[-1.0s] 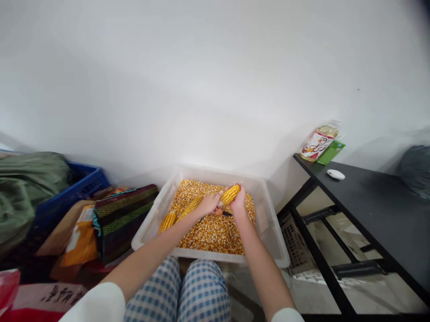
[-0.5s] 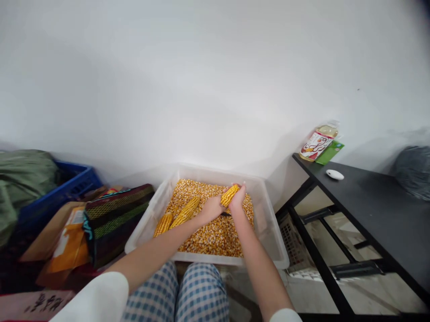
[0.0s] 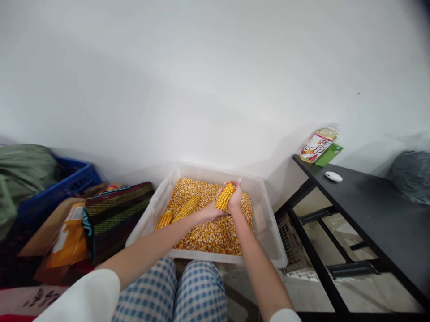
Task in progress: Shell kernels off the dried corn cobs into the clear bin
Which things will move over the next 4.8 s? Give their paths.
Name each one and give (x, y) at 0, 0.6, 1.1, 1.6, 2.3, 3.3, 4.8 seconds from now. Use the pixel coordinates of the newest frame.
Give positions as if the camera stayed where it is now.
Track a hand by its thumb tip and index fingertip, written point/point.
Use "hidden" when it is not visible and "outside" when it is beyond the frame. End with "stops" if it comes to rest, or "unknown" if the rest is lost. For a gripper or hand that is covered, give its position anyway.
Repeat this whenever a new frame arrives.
partly shelled yellow corn cob: (226, 197) (219, 190) (218, 182) (209, 190) (213, 191) (216, 188) (214, 188)
left hand: (229, 215)/(224, 212) (223, 207)/(212, 207) (212, 180)/(213, 183) unknown
right hand: (242, 180)/(229, 184) (229, 180)/(221, 183) (222, 185)/(224, 182) (202, 199)/(210, 187) (207, 199)/(209, 193) (208, 196)/(211, 190) (206, 196)/(209, 188)

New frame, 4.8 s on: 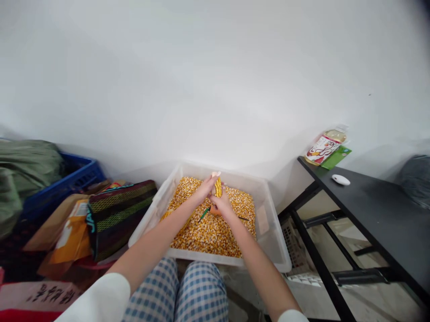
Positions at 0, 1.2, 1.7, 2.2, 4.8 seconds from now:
partly shelled yellow corn cob: (218, 188) (215, 187) (226, 191) (231, 193) (219, 189)
left hand: (219, 175)/(222, 179) (214, 175)/(220, 183) (228, 189)/(230, 189) (231, 189)/(233, 190) (207, 173)/(213, 186)
right hand: (209, 196)/(212, 188) (217, 187)/(213, 186) (232, 182)/(228, 183) (241, 183)/(236, 187) (233, 177)/(230, 183)

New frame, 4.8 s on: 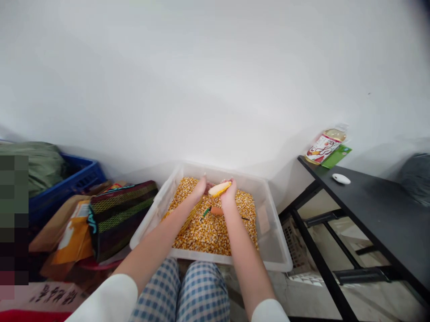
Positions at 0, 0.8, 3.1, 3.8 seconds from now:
partly shelled yellow corn cob: (220, 189) (197, 183) (205, 187) (215, 189)
left hand: (208, 174)/(213, 186) (188, 167)/(192, 170) (199, 169)/(211, 175) (215, 175)/(217, 178)
right hand: (233, 177)/(231, 183) (200, 193)/(200, 183) (199, 197)/(204, 195) (219, 181)/(215, 198)

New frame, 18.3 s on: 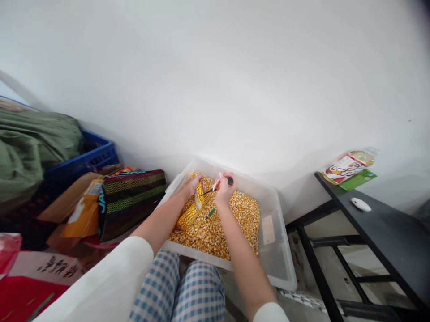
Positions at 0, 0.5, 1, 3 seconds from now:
orange-handled screwdriver: (216, 187) (215, 194) (230, 211) (229, 210)
right hand: (222, 174)/(224, 179) (222, 182)/(220, 188) (234, 213)/(234, 212) (228, 213)/(233, 218)

